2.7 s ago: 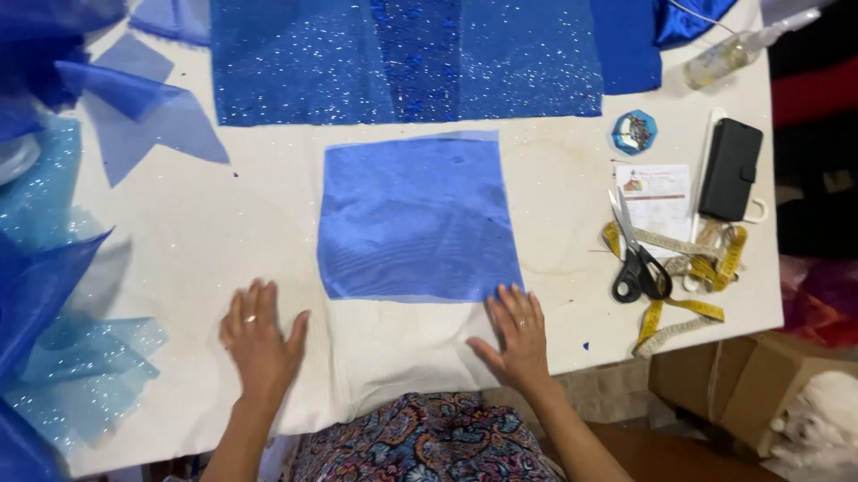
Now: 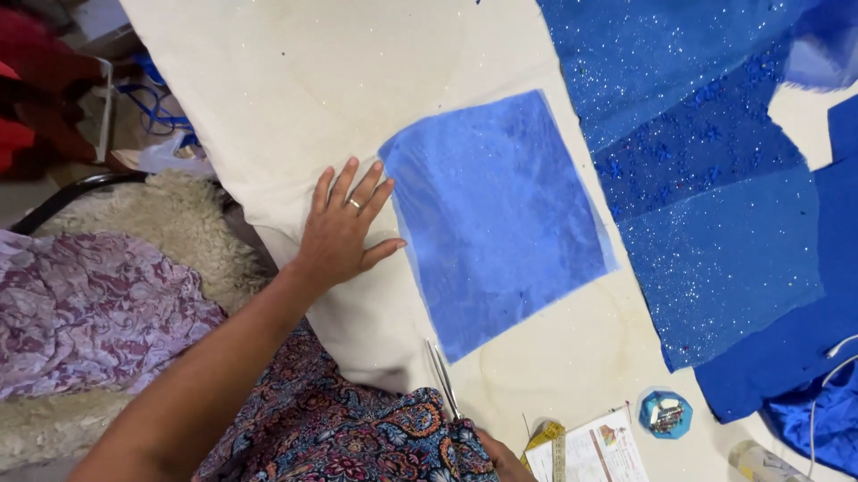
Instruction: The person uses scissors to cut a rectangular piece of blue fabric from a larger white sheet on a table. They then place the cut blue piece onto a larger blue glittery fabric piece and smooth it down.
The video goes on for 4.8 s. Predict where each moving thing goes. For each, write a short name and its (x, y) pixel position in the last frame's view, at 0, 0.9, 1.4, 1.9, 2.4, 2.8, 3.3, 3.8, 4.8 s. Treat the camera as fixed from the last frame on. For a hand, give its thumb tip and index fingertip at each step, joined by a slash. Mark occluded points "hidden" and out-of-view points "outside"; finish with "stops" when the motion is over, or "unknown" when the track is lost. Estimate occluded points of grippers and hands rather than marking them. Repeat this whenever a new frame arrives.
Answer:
black-handled scissors: (450, 402) (453, 382) (452, 376) (452, 369) (449, 365) (447, 359) (444, 350) (440, 338) (434, 324)
right hand: (458, 471)/(453, 423) (461, 440)/(453, 406) (448, 435)/(442, 401) (461, 423)/(450, 391) (451, 409)/(442, 392) (446, 398)/(439, 396) (440, 388)/(436, 377) (437, 373)/(432, 378) (431, 362)/(438, 380)

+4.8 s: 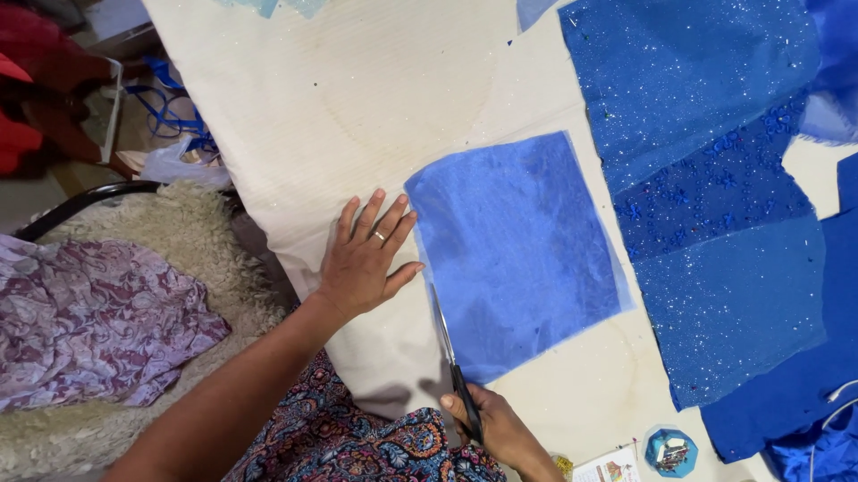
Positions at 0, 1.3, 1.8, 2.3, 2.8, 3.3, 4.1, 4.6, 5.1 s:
black-handled scissors: (452, 360) (445, 341) (441, 333) (437, 320) (434, 311) (433, 303) (429, 294) (428, 289) (426, 280)
left hand: (423, 266)/(414, 214) (419, 262)/(412, 213) (416, 260)/(411, 212) (415, 260)/(410, 212) (415, 259)/(410, 211) (415, 261)/(409, 211) (413, 260)/(397, 208) (412, 259)/(400, 216) (412, 260)/(400, 220)
right hand: (444, 396)/(450, 413) (432, 375)/(445, 397) (429, 365)/(441, 385) (425, 353)/(439, 375) (421, 343)/(437, 368) (418, 334)/(434, 357) (414, 324)/(431, 350) (412, 319)/(431, 344) (412, 312)/(430, 338)

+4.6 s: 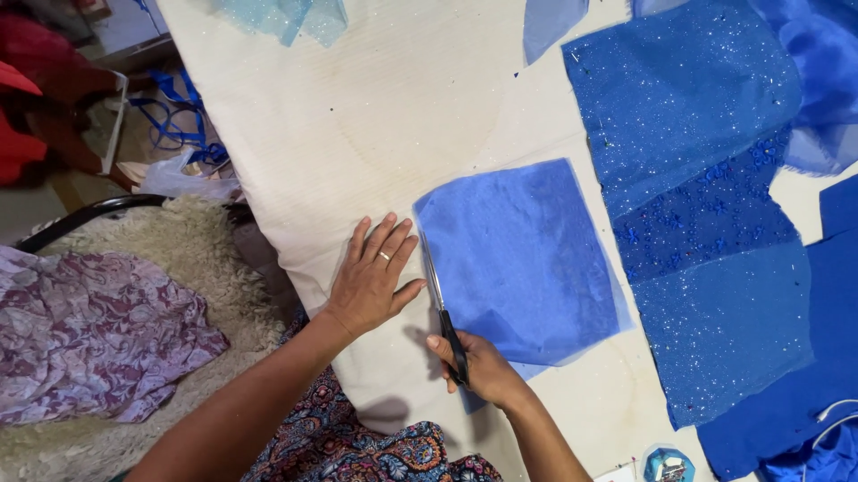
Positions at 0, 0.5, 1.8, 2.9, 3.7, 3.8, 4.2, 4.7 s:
black-handled scissors: (442, 308) (440, 300) (436, 279) (433, 267) (473, 425) (492, 442) (515, 467) (547, 461)
thin sheer fabric offcut strip: hidden hidden (456, 353) (456, 353) (456, 353) (456, 353) (380, 361) (221, 262)
left hand: (426, 279)/(415, 237) (427, 280)/(416, 241) (426, 281)/(420, 249) (427, 280)/(423, 251) (432, 281)/(414, 267) (445, 289)/(417, 271) (365, 280)/(358, 274) (204, 249)/(192, 240)
right hand: (427, 338)/(444, 363) (428, 331)/(444, 356) (418, 304)/(436, 332) (414, 294)/(434, 323) (443, 471)/(454, 472) (455, 478)/outside outside outside

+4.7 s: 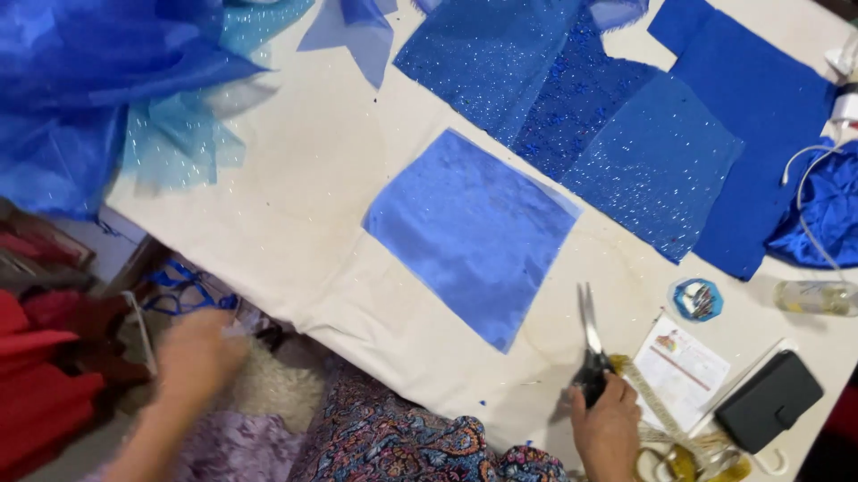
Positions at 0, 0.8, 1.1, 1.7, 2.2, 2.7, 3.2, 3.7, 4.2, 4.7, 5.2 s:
left hand: (237, 349)/(227, 349) (321, 353)/(314, 360) (396, 285)/(401, 244) (430, 267)/(422, 220) (419, 260)/(411, 214) (456, 227)/(458, 177) (457, 220)/(449, 166) (461, 221)/(453, 168) (458, 216)/(450, 169) (433, 191)/(435, 167) (372, 211)/(384, 200)
right hand: (573, 389)/(607, 375) (463, 438)/(452, 426) (462, 314)/(469, 299) (480, 287)/(483, 259) (493, 282)/(502, 260) (478, 245)/(500, 228) (496, 250)/(514, 228) (527, 336)/(529, 334) (507, 330)/(505, 337) stops

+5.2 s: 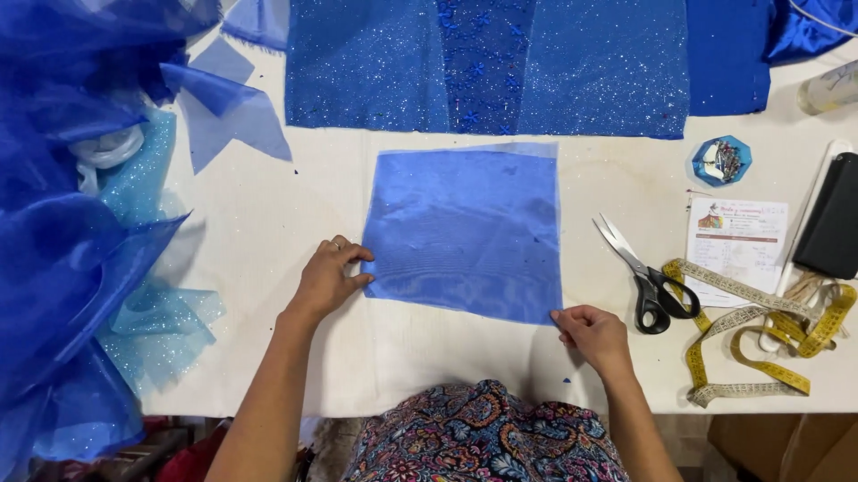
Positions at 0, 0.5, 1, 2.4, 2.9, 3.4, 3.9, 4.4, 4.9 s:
black-handled scissors: (645, 276) (645, 276) (645, 276) (645, 276) (642, 274) (643, 277) (663, 211) (632, 186) (618, 177)
left hand: (368, 281)/(372, 264) (371, 282)/(371, 246) (372, 283)/(373, 245) (377, 269)/(369, 239) (492, 255)/(475, 204) (509, 238)/(486, 173) (507, 233)/(483, 170) stops
right hand: (558, 316)/(560, 320) (558, 317)/(562, 321) (565, 317)/(567, 322) (574, 321)/(575, 318) (643, 308)/(660, 290) (658, 317)/(672, 291) (665, 235)/(679, 232) (660, 193)/(665, 190) (644, 186)/(655, 177)

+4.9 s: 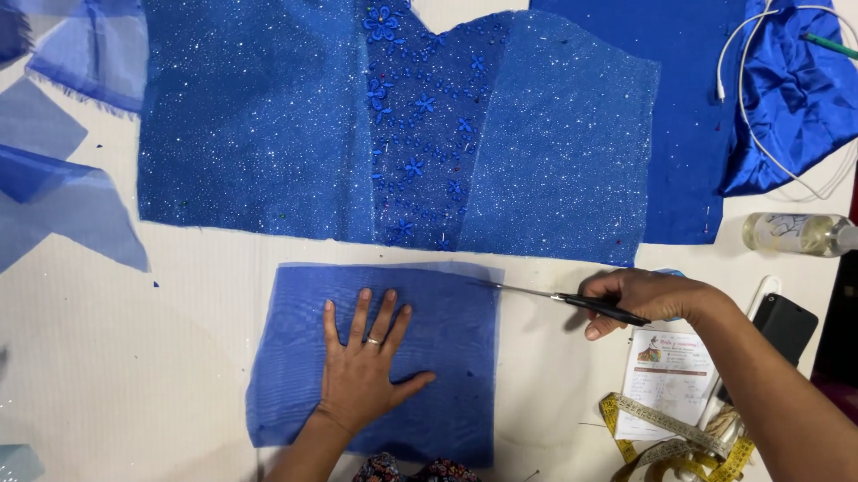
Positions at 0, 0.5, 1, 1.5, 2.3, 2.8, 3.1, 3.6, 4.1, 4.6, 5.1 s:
black-handled scissors: (560, 297) (552, 291) (547, 292) (533, 292) (510, 288) (501, 287) (493, 286) (471, 287) (458, 288) (449, 288) (434, 286)
right hand: (588, 337)/(599, 322) (581, 331)/(596, 313) (575, 332)/(595, 312) (562, 331)/(580, 314) (537, 329)/(554, 313) (528, 328)/(550, 308) (519, 329)/(543, 306) (501, 331)/(524, 307) (483, 331)/(509, 306) (473, 330)/(498, 307) (458, 330)/(481, 308)

